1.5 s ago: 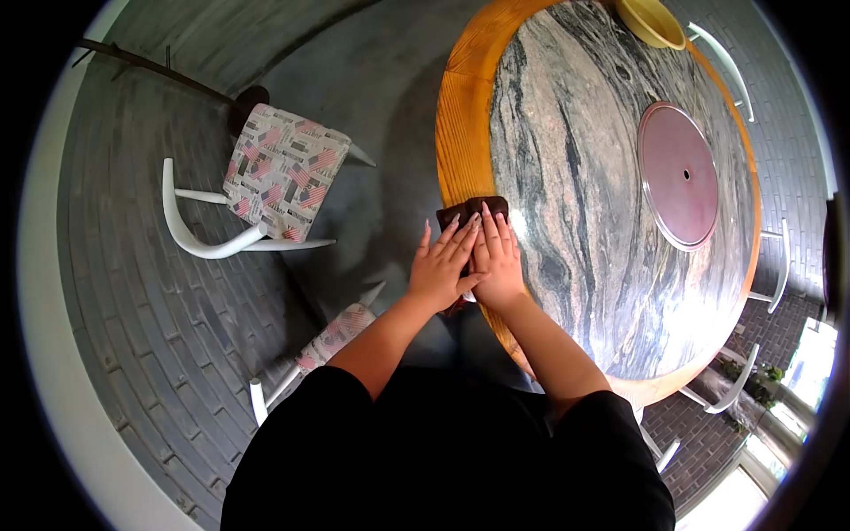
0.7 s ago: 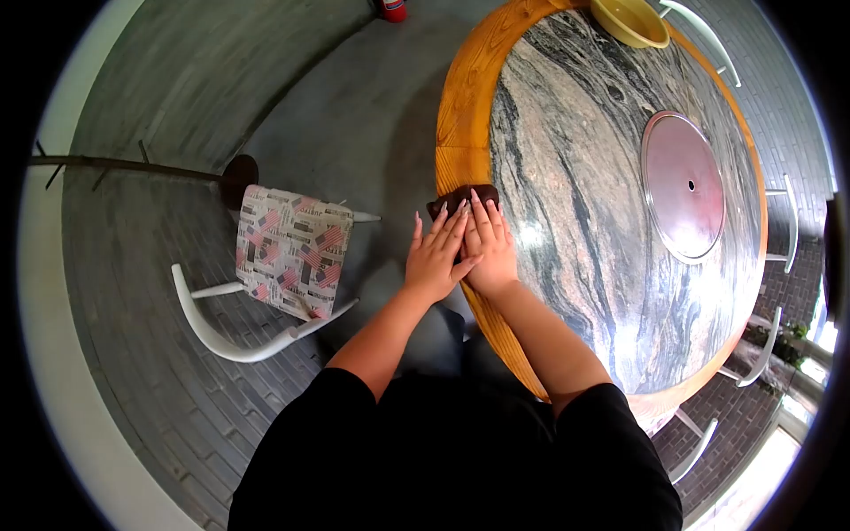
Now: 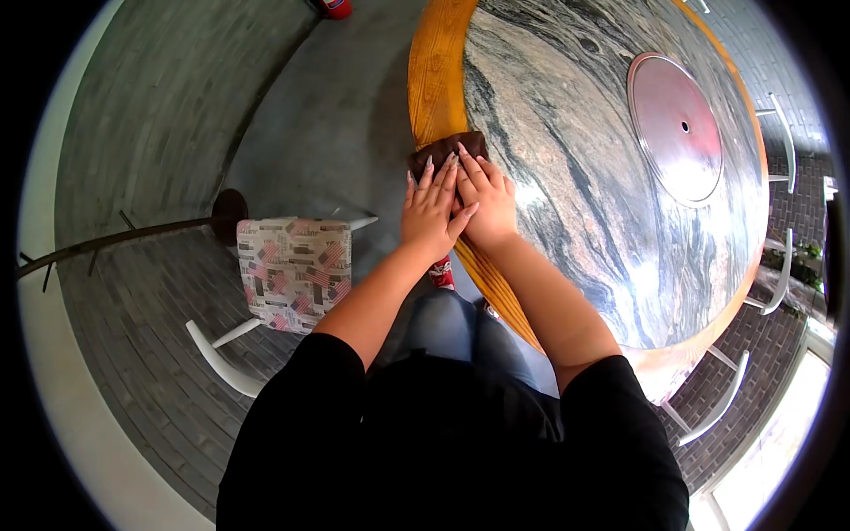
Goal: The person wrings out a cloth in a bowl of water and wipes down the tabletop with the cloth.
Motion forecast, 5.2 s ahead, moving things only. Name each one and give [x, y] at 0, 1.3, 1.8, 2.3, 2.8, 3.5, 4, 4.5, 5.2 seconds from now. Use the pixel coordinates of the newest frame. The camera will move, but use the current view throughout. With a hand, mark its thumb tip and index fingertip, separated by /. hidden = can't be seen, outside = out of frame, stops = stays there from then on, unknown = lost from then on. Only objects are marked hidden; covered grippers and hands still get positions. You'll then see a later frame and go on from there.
dark brown cloth: [449, 165] [520, 300] [568, 346] [579, 354] [578, 351] [556, 324] [540, 303] [545, 306] [532, 271]
left hand: [475, 207]/[454, 163] [546, 342]/[524, 303] [584, 392]/[575, 351] outside/[648, 523] outside [415, 296]/[434, 300] [401, 254]/[407, 259] [390, 200]/[402, 211] [421, 58]/[425, 78]
right hand: [456, 195]/[459, 165] [532, 322]/[528, 300] [579, 370]/[578, 350] [581, 374]/[592, 355] [548, 372]/[580, 344] [551, 323]/[558, 316] [515, 308]/[548, 292] [526, 321]/[551, 296] [520, 263]/[543, 260]

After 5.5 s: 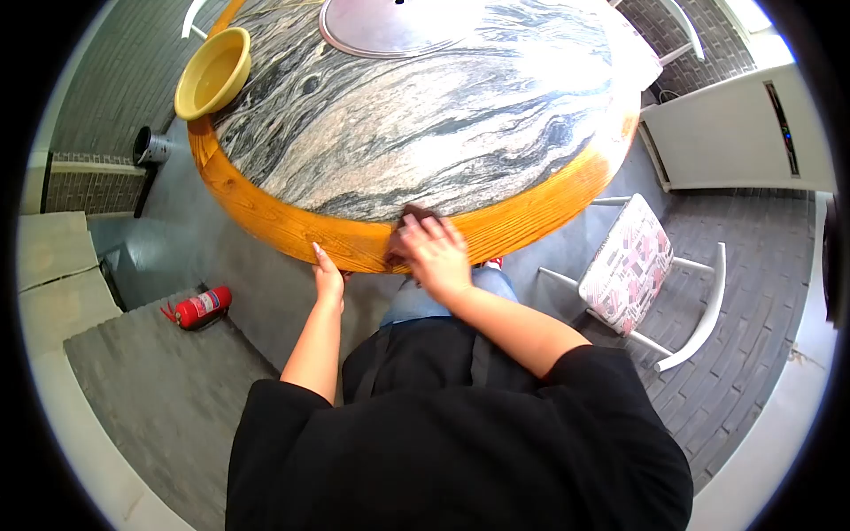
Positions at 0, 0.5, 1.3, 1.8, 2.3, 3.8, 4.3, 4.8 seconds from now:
dark brown cloth: [417, 236] [437, 239] [579, 164] [606, 144] [565, 170] [384, 235] [277, 214] [207, 165]
left hand: [315, 244]/[330, 246] [314, 244]/[331, 249] [309, 251]/[319, 252] [312, 249]/[327, 255] [303, 268]/[331, 272] [232, 251]/[253, 266] [195, 243]/[209, 258] [189, 232]/[207, 246]
right hand: [412, 255]/[406, 233] [441, 254]/[428, 231] [590, 177]/[582, 158] [618, 147]/[618, 126] [557, 171]/[572, 162] [370, 235]/[390, 217] [266, 215]/[284, 198] [195, 181]/[204, 156]

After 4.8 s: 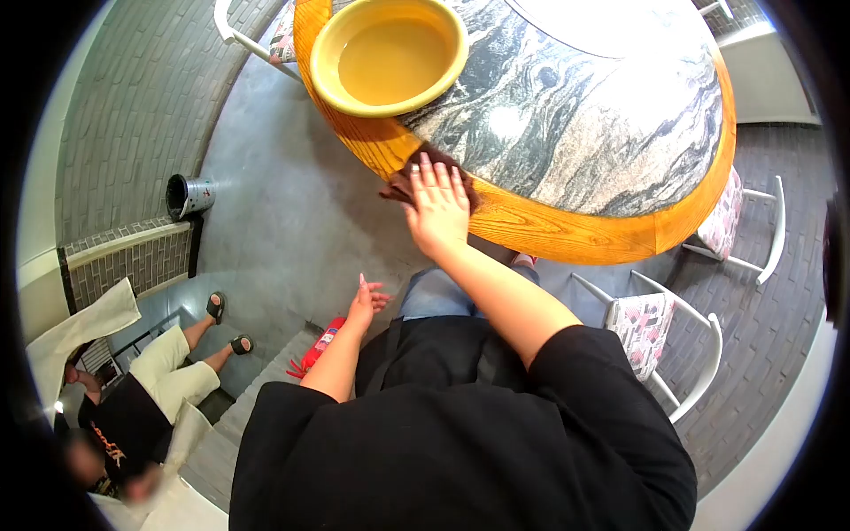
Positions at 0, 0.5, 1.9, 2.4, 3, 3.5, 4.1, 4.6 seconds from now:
dark brown cloth: [428, 179] [473, 209] [646, 237] [569, 230] [428, 174] [445, 187] [620, 229] [664, 230]
left hand: [360, 276]/[382, 285] [351, 284]/[370, 293] [398, 283]/[404, 292] [383, 264]/[391, 276] [353, 280]/[364, 292] [367, 294]/[382, 304] [387, 216]/[395, 209] [349, 117]/[334, 123]
right hand: [406, 205]/[417, 168] [468, 234]/[458, 200] [631, 230]/[649, 221] [544, 233]/[569, 209] [402, 203]/[406, 165] [433, 214]/[424, 178] [611, 249]/[614, 219] [655, 240]/[668, 215]

